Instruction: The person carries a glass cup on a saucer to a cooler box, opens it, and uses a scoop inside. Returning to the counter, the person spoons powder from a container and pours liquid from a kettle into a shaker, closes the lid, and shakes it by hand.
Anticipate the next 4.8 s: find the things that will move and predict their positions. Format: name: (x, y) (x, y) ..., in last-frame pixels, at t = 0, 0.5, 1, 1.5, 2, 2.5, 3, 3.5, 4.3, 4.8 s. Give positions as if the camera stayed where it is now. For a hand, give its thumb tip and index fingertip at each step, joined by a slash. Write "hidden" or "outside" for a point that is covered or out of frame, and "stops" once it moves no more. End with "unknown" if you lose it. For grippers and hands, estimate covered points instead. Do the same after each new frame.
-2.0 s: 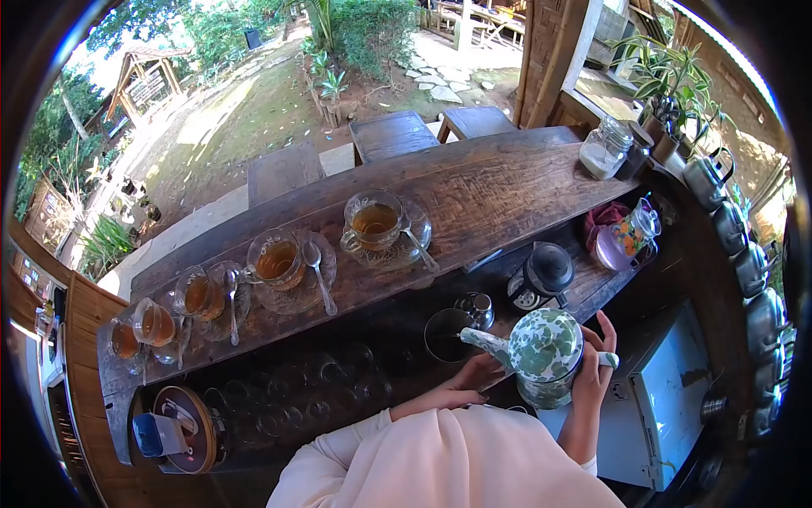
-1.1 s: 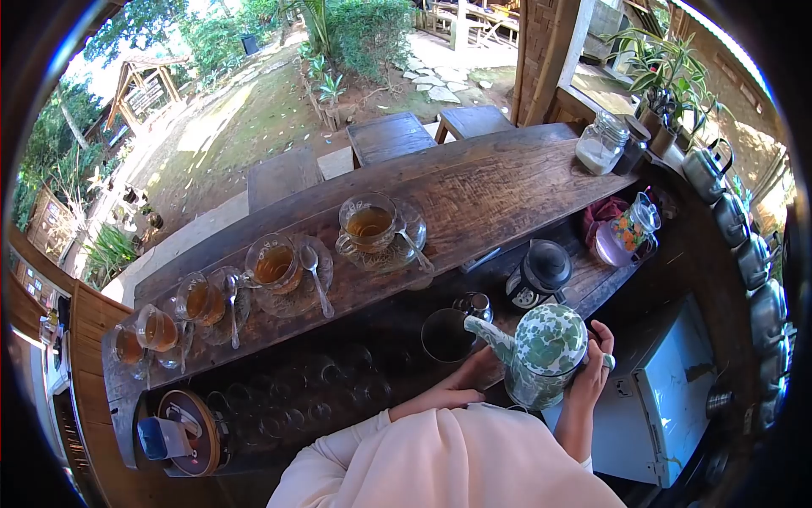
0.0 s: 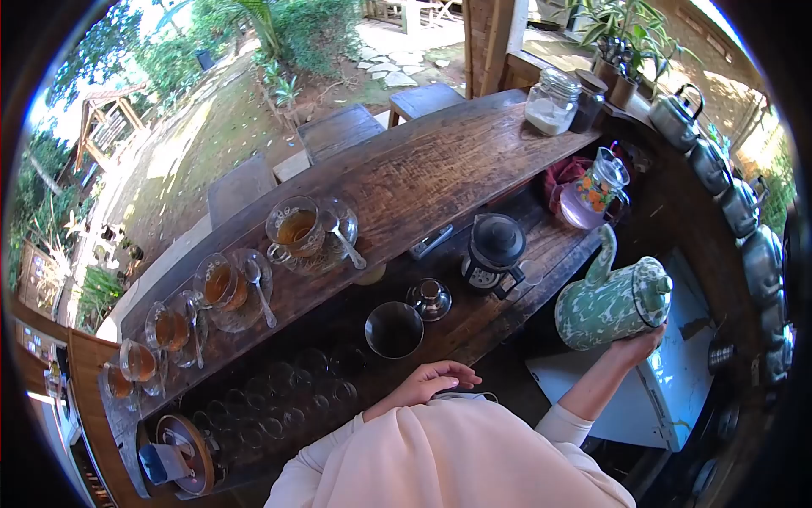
green and white marbled kettle: (613, 305) (583, 250) (569, 232) stops
steel cocktail shaker body: (393, 330) (393, 330) (393, 330) (393, 330) (393, 330) (393, 330) (393, 330) (394, 332) (380, 347) (383, 345)
domed steel shaker lid: (429, 298) (429, 298) (429, 298) (429, 298) (429, 298) (429, 298) (429, 302) (442, 297) (386, 337) (388, 336)
left hand: (457, 382)/(474, 373) (446, 385)/(458, 383) (449, 380)/(457, 381) (454, 377)/(459, 383) (442, 386)/(451, 388) (423, 395)/(413, 371) (423, 392)/(379, 354) (424, 378)/(374, 347) (384, 354)/(367, 331) (368, 347)/(373, 323)
right hand: (661, 319)/(663, 301) (627, 262)/(630, 244) (605, 244)/(606, 227) (603, 237)/(603, 221) (599, 253)/(596, 245) (476, 325)/(467, 288) (422, 324)/(423, 281) (427, 325)/(445, 275) (392, 369)/(379, 315) (388, 368)/(381, 311)

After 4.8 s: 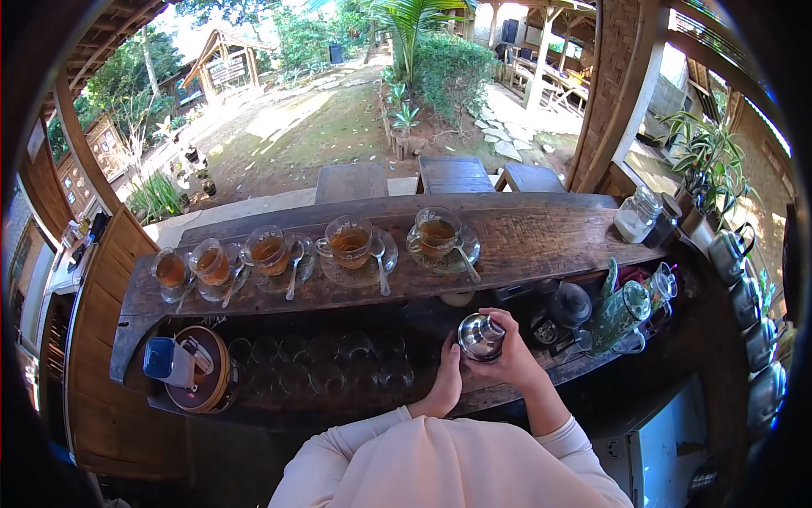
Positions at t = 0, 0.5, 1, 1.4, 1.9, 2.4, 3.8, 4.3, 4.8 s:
steel cocktail shaker body: (472, 344) (472, 342) (471, 340) (471, 333) (476, 334) (492, 360) (473, 366) (458, 321) (453, 328)
domed steel shaker lid: (482, 337) (482, 335) (480, 334) (482, 331) (483, 334) (497, 351) (536, 346) (503, 283) (496, 297)
left hand: (452, 345)/(458, 331) (462, 341)/(459, 327) (457, 338)/(465, 325) (457, 337)/(464, 321) (454, 339)/(464, 322) (464, 362)/(472, 338) (467, 396)/(465, 320) (462, 356)/(439, 289) (463, 364)/(440, 300)
right hand: (469, 364)/(494, 311) (467, 364)/(493, 312) (466, 362)/(487, 311) (463, 356)/(494, 315) (466, 362)/(497, 318) (487, 385)/(514, 329) (544, 362)/(545, 318) (537, 263)/(532, 233) (494, 284)/(517, 250)

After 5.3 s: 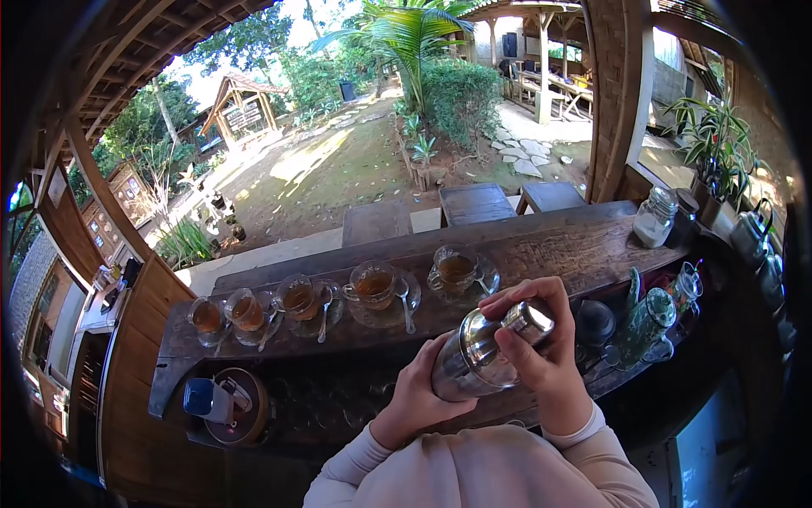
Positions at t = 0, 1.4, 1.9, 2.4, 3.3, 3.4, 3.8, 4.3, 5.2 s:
steel cocktail shaker body: (462, 367) (474, 341) (570, 256) (586, 222) (589, 210) (590, 208) (605, 214) (584, 201) (562, 205)
domed steel shaker lid: (506, 337) (579, 419) (642, 327) (644, 220) (642, 194) (638, 222) (658, 192) (637, 170) (630, 224)
left hand: (477, 397)/(454, 333) (456, 314)/(447, 251) (521, 200)/(542, 201) (554, 189)/(565, 196) (571, 181)/(587, 194) (574, 183)/(591, 195) (588, 182)/(606, 192) (561, 169)/(576, 178) (544, 164)/(572, 174)
right hand: (498, 335)/(517, 293) (571, 458)/(562, 376) (642, 355)/(639, 269) (602, 288)/(692, 238) (605, 246)/(684, 200) (609, 270)/(671, 216) (635, 241)/(694, 192) (609, 223)/(684, 168) (578, 252)/(674, 215)

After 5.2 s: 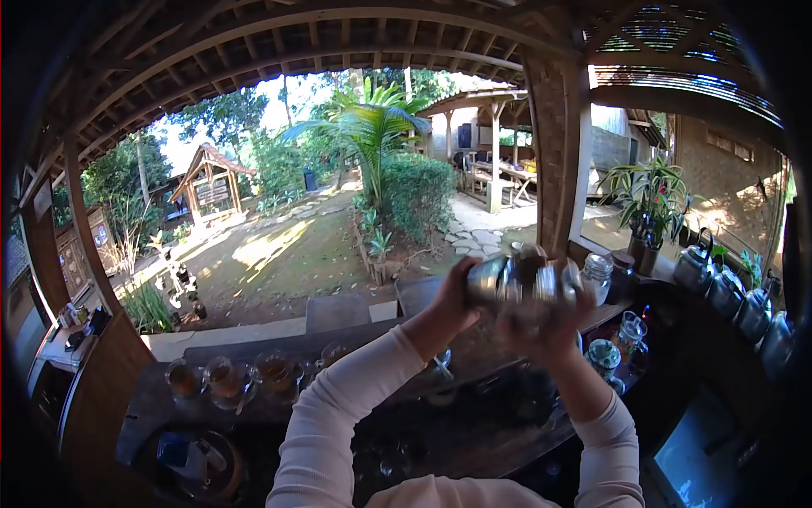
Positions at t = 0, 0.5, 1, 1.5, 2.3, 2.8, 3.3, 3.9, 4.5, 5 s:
steel cocktail shaker body: (488, 282) (473, 277) (468, 285) (383, 313) (237, 466) (235, 468) (219, 450) (245, 406) (260, 368) (291, 375)
domed steel shaker lid: (542, 287) (514, 260) (509, 268) (412, 315) outside outside outside (305, 469) (262, 338) (289, 344)
left hand: (477, 255)/(500, 259) (463, 253)/(482, 252) (457, 264)/(478, 260) (370, 289)/(393, 282) (159, 374)/(193, 364) (161, 385)/(188, 347) (163, 351)/(175, 332) (215, 342)/(241, 326) (242, 361)/(265, 346) (316, 369)/(317, 347)
right hand: (499, 312)/(558, 271) (493, 299)/(525, 248) (484, 316)/(528, 245) (396, 372)/(400, 302) outside outside outside (323, 491)/(254, 450) (283, 422)/(242, 355) (308, 437)/(270, 374)

